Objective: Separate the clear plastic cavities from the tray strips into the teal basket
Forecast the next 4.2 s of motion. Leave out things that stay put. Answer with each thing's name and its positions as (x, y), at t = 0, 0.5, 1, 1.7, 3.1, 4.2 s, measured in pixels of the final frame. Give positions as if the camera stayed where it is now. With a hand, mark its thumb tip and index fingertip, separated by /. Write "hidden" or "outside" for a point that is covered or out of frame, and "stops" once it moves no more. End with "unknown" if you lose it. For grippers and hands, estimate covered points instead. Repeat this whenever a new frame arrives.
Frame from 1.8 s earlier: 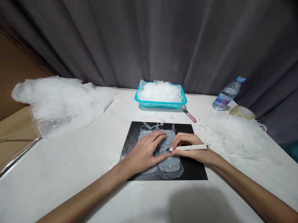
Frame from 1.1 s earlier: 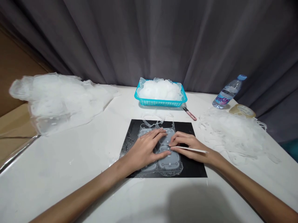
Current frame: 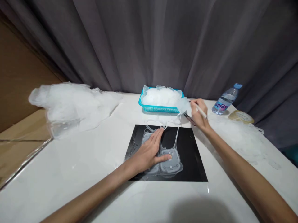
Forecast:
white craft knife: (200, 110) (190, 119) (188, 124) (189, 127) (172, 108) (181, 138)
clear plastic tray strip: (160, 153) (159, 159) (160, 158) (160, 158) (157, 158) (150, 158)
clear plastic cavity: (183, 105) (166, 132) (163, 142) (165, 141) (162, 97) hidden
left hand: (172, 157)/(166, 130) (168, 148)/(166, 134) (165, 141)/(163, 142) (164, 136)/(162, 146) (157, 153)/(159, 136) (141, 124)/(142, 124)
right hand: (192, 105)/(189, 108) (172, 129)/(173, 132) (172, 138)/(164, 134) (167, 132)/(173, 137) (163, 98)/(166, 101) (173, 130)/(173, 132)

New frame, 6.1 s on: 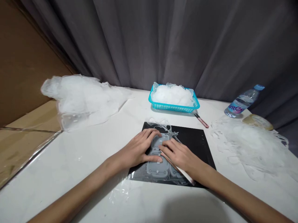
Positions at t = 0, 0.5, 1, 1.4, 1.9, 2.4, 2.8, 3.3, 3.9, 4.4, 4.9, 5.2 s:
white craft knife: (179, 169) (196, 121) (200, 126) (192, 141) (181, 153) (178, 156) (188, 141) (188, 158) (190, 151) (186, 151) (192, 153) (196, 146)
clear plastic tray strip: (167, 161) (165, 156) (166, 157) (166, 157) (166, 157) (166, 159) (168, 154) (167, 155) (167, 155) (167, 155) (167, 155) (169, 154)
clear plastic cavity: (160, 141) (169, 121) (156, 135) (154, 133) (154, 131) (154, 136) (150, 136) (154, 140) (149, 130) hidden hidden hidden
clear plastic cavity: (176, 172) (176, 172) (176, 172) (176, 172) (176, 172) (176, 172) (176, 172) (176, 172) (176, 172) (176, 172) (176, 172) (180, 159)
left hand: (162, 161)/(162, 135) (160, 160)/(160, 125) (163, 136)/(162, 134) (159, 129)/(157, 129) (162, 136)/(156, 130) (162, 140)/(156, 137) (157, 143)/(152, 139) (161, 141)/(156, 139) (149, 119)/(152, 121) unknown
right hand: (162, 157)/(157, 151) (179, 116)/(176, 118) (178, 120)/(170, 123) (174, 129)/(177, 136) (163, 140)/(163, 143) (167, 141)/(166, 145) (176, 131)/(177, 134) (165, 145)/(165, 144) (180, 137)/(176, 136) (180, 137)/(177, 135) (180, 137)/(175, 136) (182, 136)/(178, 134)

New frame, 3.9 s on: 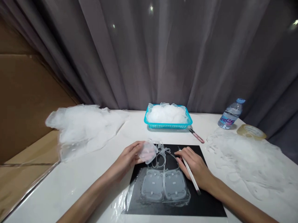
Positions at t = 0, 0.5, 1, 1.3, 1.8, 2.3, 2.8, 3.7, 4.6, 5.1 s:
white craft knife: (189, 172) (186, 172) (192, 174) (195, 165) (186, 162) (200, 172) (203, 185) (198, 186) (202, 188) (207, 205)
clear plastic tray strip: (164, 178) (164, 178) (164, 178) (167, 178) (164, 167) (162, 155) (166, 156) (165, 161) stops
clear plastic cavity: (175, 186) (175, 186) (175, 186) (175, 183) (173, 172) (174, 169) (175, 168) (174, 166) stops
right hand: (178, 157)/(175, 156) (178, 157)/(175, 155) (178, 157)/(174, 156) (180, 156)/(176, 153) (180, 149)/(178, 153) (183, 166)/(179, 162) (186, 183)/(183, 183) (182, 184)/(179, 183) (184, 182)/(182, 184) (180, 183)/(175, 173)

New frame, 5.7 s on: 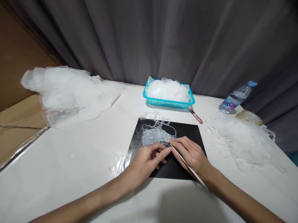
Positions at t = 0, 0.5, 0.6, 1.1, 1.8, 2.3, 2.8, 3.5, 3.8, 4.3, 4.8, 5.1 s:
white craft knife: (188, 164) (186, 167) (186, 167) (204, 119) (203, 132) (185, 145) (196, 135) (187, 148) (194, 138) (185, 136) stops
clear plastic tray strip: (159, 134) (160, 134) (160, 134) (164, 133) (164, 149) (164, 149) (168, 134) (170, 127) stops
clear plastic cavity: (167, 138) (168, 139) (168, 139) (176, 119) (156, 131) (156, 130) (146, 129) (156, 136) (157, 139) (158, 137) (160, 136) (161, 137)
left hand: (170, 150)/(169, 156) (169, 146)/(168, 155) (169, 148)/(167, 157) (167, 153)/(160, 159) (163, 133)/(163, 131) (163, 136)/(161, 132) (155, 137)/(151, 136) (158, 131)/(162, 139) (158, 133)/(165, 140) (144, 116)/(164, 137) (147, 118)/(166, 134) (147, 119)/(166, 131)
right hand: (173, 148)/(168, 141) (171, 152)/(166, 149) (170, 153)/(166, 150) (188, 112)/(186, 117) (182, 120)/(178, 128) (165, 141)/(164, 144) (181, 127)/(184, 132) (166, 138)/(167, 140) (175, 127)/(171, 132) (181, 125)/(176, 124) (178, 125)/(176, 122) (179, 125)/(175, 121)

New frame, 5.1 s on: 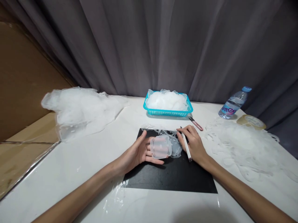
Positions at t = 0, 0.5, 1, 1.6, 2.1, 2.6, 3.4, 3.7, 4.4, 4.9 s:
white craft knife: (186, 145) (191, 150) (191, 162) (191, 164) (189, 163) (189, 164) (189, 161) (191, 158) (188, 156) (188, 155)
clear plastic cavity: (161, 147) (160, 148) (162, 151) (163, 151) (162, 150) (164, 154) (164, 150) (167, 150) (162, 150) (163, 148)
left hand: (147, 130)/(166, 140) (155, 139)/(166, 143) (156, 137)/(169, 147) (156, 137)/(169, 148) (159, 140)/(167, 149) (158, 148)/(168, 154) (160, 147)/(158, 158) (160, 152)/(161, 154) (157, 145)/(154, 155) (157, 142)/(161, 144)
right hand: (179, 134)/(175, 130) (180, 136)/(174, 135) (176, 146)/(171, 145) (174, 146)/(172, 147) (173, 146)/(172, 147) (173, 146)/(170, 147) (174, 144)/(173, 148) (175, 143)/(175, 148) (171, 146)/(170, 148) (172, 144)/(170, 147)

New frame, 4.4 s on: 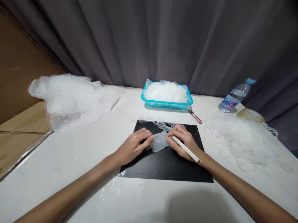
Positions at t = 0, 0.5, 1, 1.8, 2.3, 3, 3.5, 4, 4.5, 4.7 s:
white craft knife: (185, 148) (186, 147) (185, 148) (189, 149) (186, 149) (186, 148) (186, 152) (186, 152) (184, 152) (179, 144)
clear plastic cavity: (159, 142) (159, 140) (158, 139) (157, 138) (158, 134) (158, 137) (157, 142) (157, 139) (159, 137) (150, 126)
left hand: (154, 137)/(151, 147) (154, 133)/(158, 135) (156, 136)/(154, 135) (153, 130)/(151, 133) (152, 128)/(149, 132) (156, 134)/(152, 135) (158, 141)/(156, 136) (154, 139)/(156, 139) (153, 135)/(155, 138) (145, 122)/(148, 128)
right hand: (168, 138)/(167, 139) (169, 135)/(168, 139) (168, 136)/(167, 139) (171, 136)/(168, 142) (168, 141)/(168, 144) (169, 139)/(169, 143) (170, 139)/(167, 142) (169, 138)/(166, 139) (171, 134)/(167, 134) (173, 130)/(169, 130)

